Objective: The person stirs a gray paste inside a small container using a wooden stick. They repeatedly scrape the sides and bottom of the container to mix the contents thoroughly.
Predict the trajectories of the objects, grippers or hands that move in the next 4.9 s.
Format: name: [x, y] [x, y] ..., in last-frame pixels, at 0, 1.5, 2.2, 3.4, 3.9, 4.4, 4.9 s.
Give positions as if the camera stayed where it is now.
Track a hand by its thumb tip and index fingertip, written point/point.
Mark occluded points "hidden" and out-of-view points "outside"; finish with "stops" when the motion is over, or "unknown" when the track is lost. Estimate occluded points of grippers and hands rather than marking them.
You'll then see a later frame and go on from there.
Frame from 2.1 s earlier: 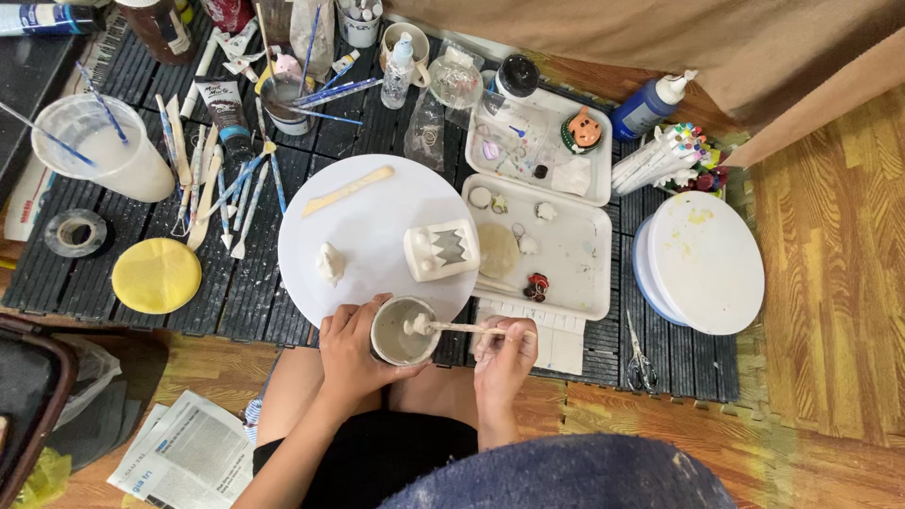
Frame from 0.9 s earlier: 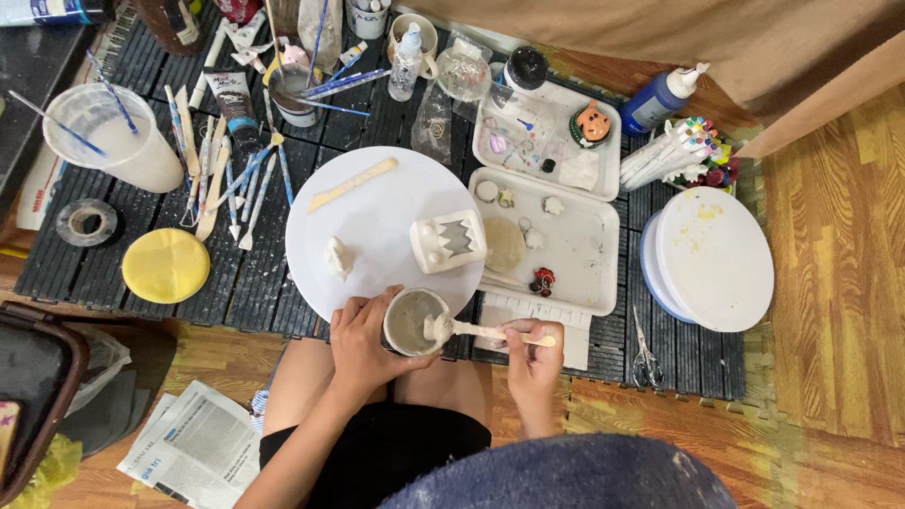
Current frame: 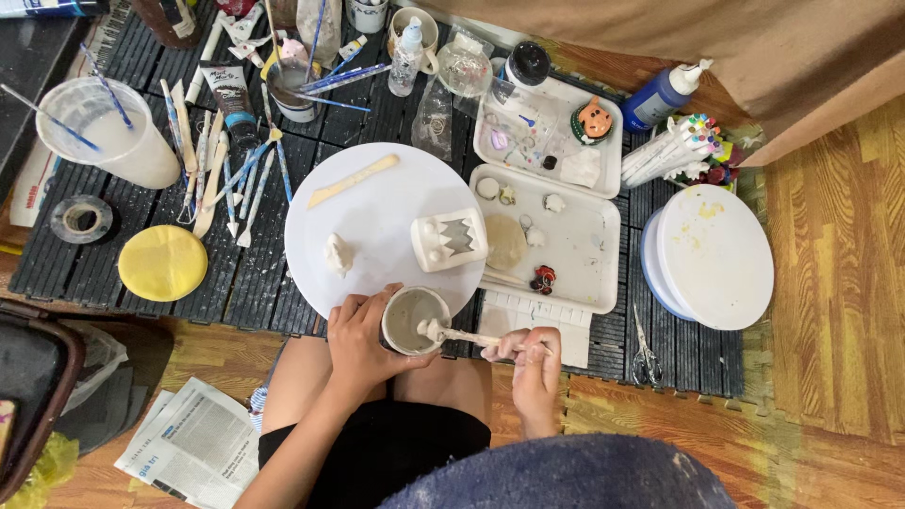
wooden stick with paste-coated tip: [478, 338] [473, 347] [448, 312] [469, 317] [461, 320] [456, 325] [449, 320]
right hand: [537, 343]/[524, 343] [526, 369]/[519, 370] [460, 307]/[456, 307] [489, 307]/[498, 301] [477, 304]/[478, 300] [467, 306]/[468, 302] [465, 306]/[468, 300]

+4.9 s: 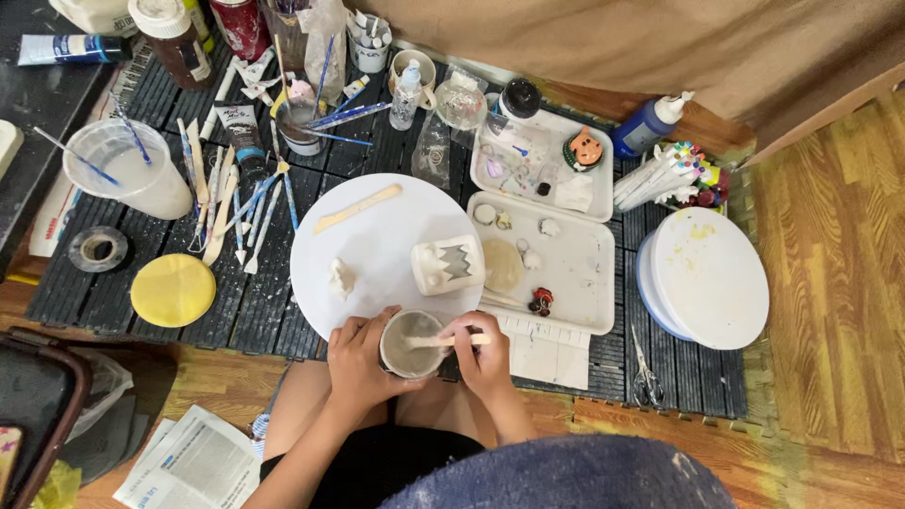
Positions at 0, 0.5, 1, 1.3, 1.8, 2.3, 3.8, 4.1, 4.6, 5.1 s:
wooden stick with paste-coated tip: [447, 341] [451, 338] [460, 345] [481, 335] [490, 338] [490, 339] [445, 362] [442, 364] [452, 349] [452, 349]
right hand: [462, 327]/[465, 321] [468, 326]/[464, 324] [472, 328]/[469, 322] [515, 326]/[512, 322] [531, 327]/[525, 324] [533, 324]/[528, 321] [460, 375]/[452, 375] [457, 370]/[448, 377] [470, 358]/[459, 357] [507, 361]/[483, 373]

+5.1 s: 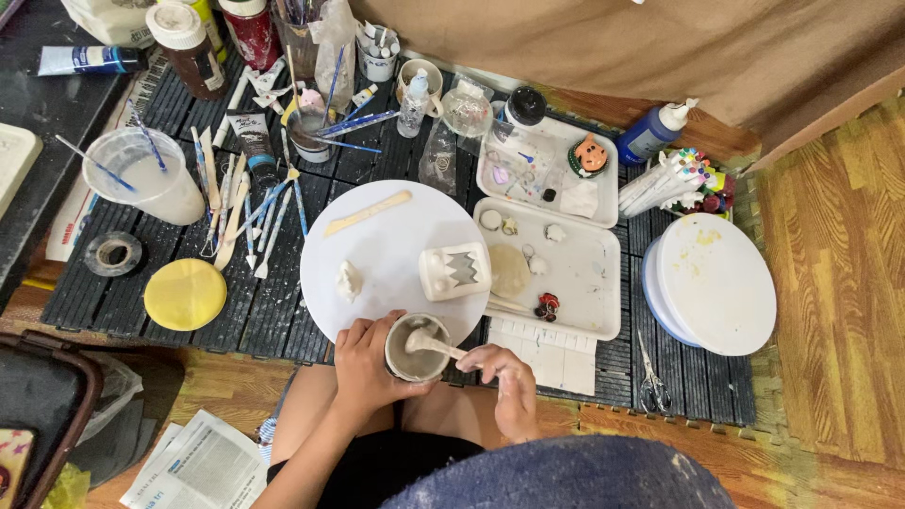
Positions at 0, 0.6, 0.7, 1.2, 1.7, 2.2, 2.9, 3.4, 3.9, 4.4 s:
wooden stick with paste-coated tip: [457, 353] [459, 368] [458, 367] [442, 343] [450, 363] [465, 359] [438, 361] [453, 357] [451, 350] [447, 351]
right hand: [511, 365]/[487, 377] [488, 374]/[472, 377] [491, 380]/[475, 381] [461, 356]/[463, 351] [482, 348]/[465, 361] [511, 343]/[491, 359] [451, 377]/[452, 375] [463, 352]/[459, 358] [459, 356]/[457, 361] [449, 359]/[451, 360]

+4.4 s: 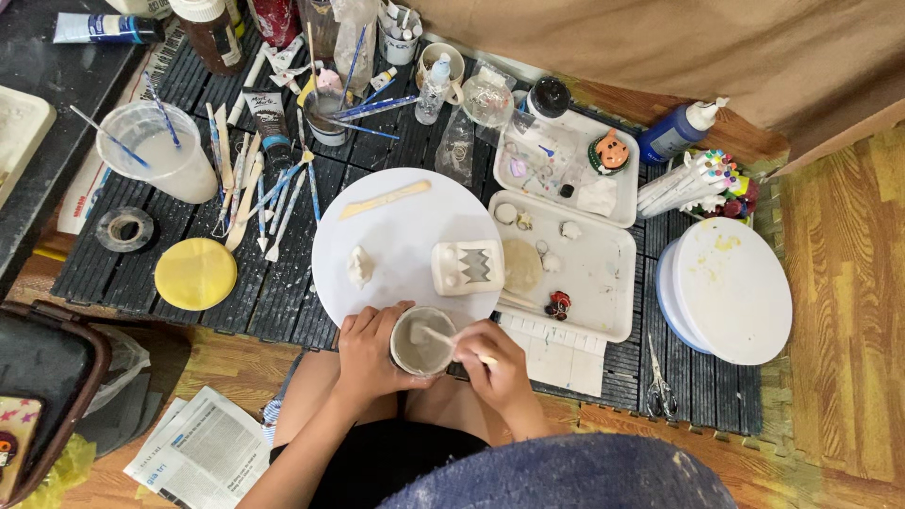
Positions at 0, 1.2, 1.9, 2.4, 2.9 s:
small round container of gray paste: [423, 341] [422, 340] [422, 341] [344, 354] [250, 299]
wooden stick with paste-coated tip: [457, 344] [483, 338] [468, 346] [388, 342] [283, 272]
left hand: [440, 375]/[408, 306] [439, 379]/[406, 307] [440, 374]/[407, 307] [374, 383]/[332, 323] [294, 312]/[225, 274]
right hand: [459, 352]/[460, 353] [521, 347]/[504, 347] [501, 335]/[488, 343] [474, 361]/[455, 334] [436, 276]/[434, 267]

